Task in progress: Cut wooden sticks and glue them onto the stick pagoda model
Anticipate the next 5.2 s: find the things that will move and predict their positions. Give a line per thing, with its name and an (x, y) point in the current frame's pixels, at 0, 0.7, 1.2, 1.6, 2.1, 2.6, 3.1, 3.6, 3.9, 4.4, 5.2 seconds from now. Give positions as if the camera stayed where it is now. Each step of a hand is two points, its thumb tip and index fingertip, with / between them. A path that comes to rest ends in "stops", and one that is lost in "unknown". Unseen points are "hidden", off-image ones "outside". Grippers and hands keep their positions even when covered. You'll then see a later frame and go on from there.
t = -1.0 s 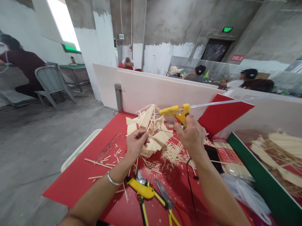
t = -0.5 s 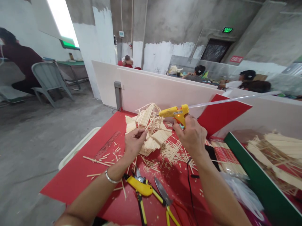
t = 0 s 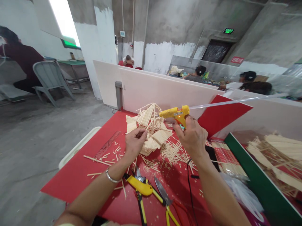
yellow hot glue gun: (179, 114) (170, 115) (171, 115) (172, 115) (175, 144) (178, 173) stops
thin wooden stick: (148, 126) (148, 124) (148, 124) (149, 124) (149, 127) (151, 125) (153, 121) (152, 120) stops
left hand: (148, 132)/(147, 131) (147, 129)/(146, 129) (147, 129)/(147, 129) (148, 128)/(147, 129) (150, 131)/(149, 131) (152, 130)/(151, 131) (153, 127)/(152, 128) (153, 126)/(151, 128) (153, 126)/(151, 127) stops
right hand: (177, 123)/(184, 117) (172, 123)/(176, 118) stops

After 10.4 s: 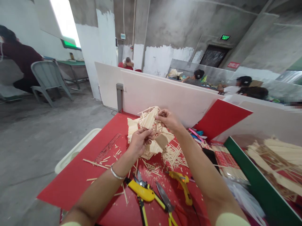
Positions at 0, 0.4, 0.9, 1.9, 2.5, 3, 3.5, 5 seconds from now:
left hand: (153, 130)/(151, 132) (153, 130)/(151, 132) (153, 131)/(151, 131) (150, 138)/(149, 134) (151, 171)/(152, 175) (149, 177)/(155, 178) (149, 175)/(153, 177) (112, 166)/(114, 163)
right hand: (154, 116)/(160, 115) (154, 116)/(160, 115) (155, 116)/(159, 115) (165, 120)/(165, 118) (159, 183)/(155, 180) (148, 182)/(143, 178) (147, 184)/(143, 178) (136, 164)/(135, 162)

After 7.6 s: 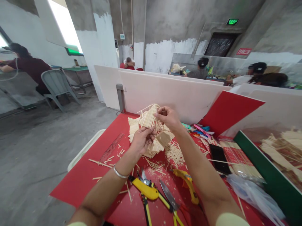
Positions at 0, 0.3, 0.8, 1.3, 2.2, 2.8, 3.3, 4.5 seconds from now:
thin wooden stick: (154, 121) (154, 121) (153, 121) (153, 122) (156, 141) (142, 185) (119, 184) (122, 180)
yellow utility knife: (145, 189) (145, 189) (145, 189) (145, 189) (145, 189) (145, 189) (142, 186) (145, 169)
black and yellow pruning shears: (147, 198) (147, 198) (147, 198) (147, 198) (147, 198) (147, 198) (147, 198) (155, 189)
left hand: (155, 128)/(154, 129) (155, 129)/(154, 129) (154, 130)/(152, 131) (153, 133)/(150, 131) (155, 150)/(154, 149) (137, 180)/(137, 179) (120, 176)/(120, 175) (123, 176)/(124, 175)
right hand: (154, 114)/(159, 113) (154, 114)/(159, 113) (154, 114)/(159, 113) (154, 114)/(158, 113) (160, 132)/(161, 127) (150, 197)/(150, 196) (146, 197)/(149, 186) (159, 203)/(148, 207)

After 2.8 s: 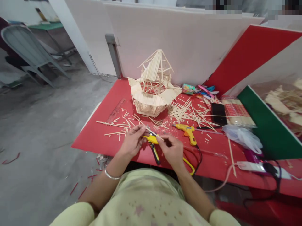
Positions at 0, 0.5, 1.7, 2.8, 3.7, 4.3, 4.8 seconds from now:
thin wooden stick: (151, 132) (130, 133) (132, 131) (135, 132) (137, 133) (139, 136) (141, 136)
yellow utility knife: (152, 139) (149, 137) (152, 123) stops
black and yellow pruning shears: (153, 147) (153, 147) (160, 137) (150, 136) (151, 138) stops
left hand: (146, 128)/(146, 128) (129, 126)/(130, 127) (132, 128)/(133, 128) (138, 129)/(138, 131) (139, 133)/(139, 137) (138, 139)/(140, 142) (140, 138)/(143, 141)
right hand: (159, 138)/(158, 138) (154, 142)/(156, 135) (167, 143)/(157, 147) (154, 145)/(151, 130) (155, 147)/(152, 133) (158, 148)/(151, 131) (160, 149)/(153, 133)

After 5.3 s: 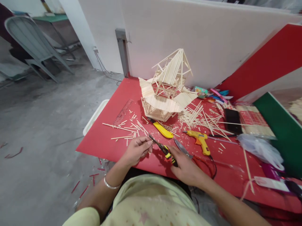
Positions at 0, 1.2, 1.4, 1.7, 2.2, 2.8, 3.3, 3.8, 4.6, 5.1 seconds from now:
thin wooden stick: (151, 144) (151, 141) (158, 140) (154, 138) (149, 137) (150, 143) stops
yellow utility knife: (163, 130) (163, 130) (163, 130) (159, 125) (168, 144) (168, 146) stops
left hand: (153, 141)/(151, 147) (151, 138)/(154, 138) (159, 138)/(160, 137) (156, 136)/(157, 134) (152, 133)/(154, 134) (153, 139)/(153, 145) (153, 138)/(154, 141) (152, 138)/(154, 142) (149, 133)/(155, 139) (152, 136)/(152, 133)
right hand: (174, 165)/(163, 148) (165, 149)/(169, 138) (175, 142)/(174, 135) (162, 130)/(164, 125) (171, 151)/(170, 139) (171, 154)/(170, 141) (171, 154)/(168, 142) (169, 154)/(168, 142) (172, 152)/(171, 140) (170, 153)/(169, 142)

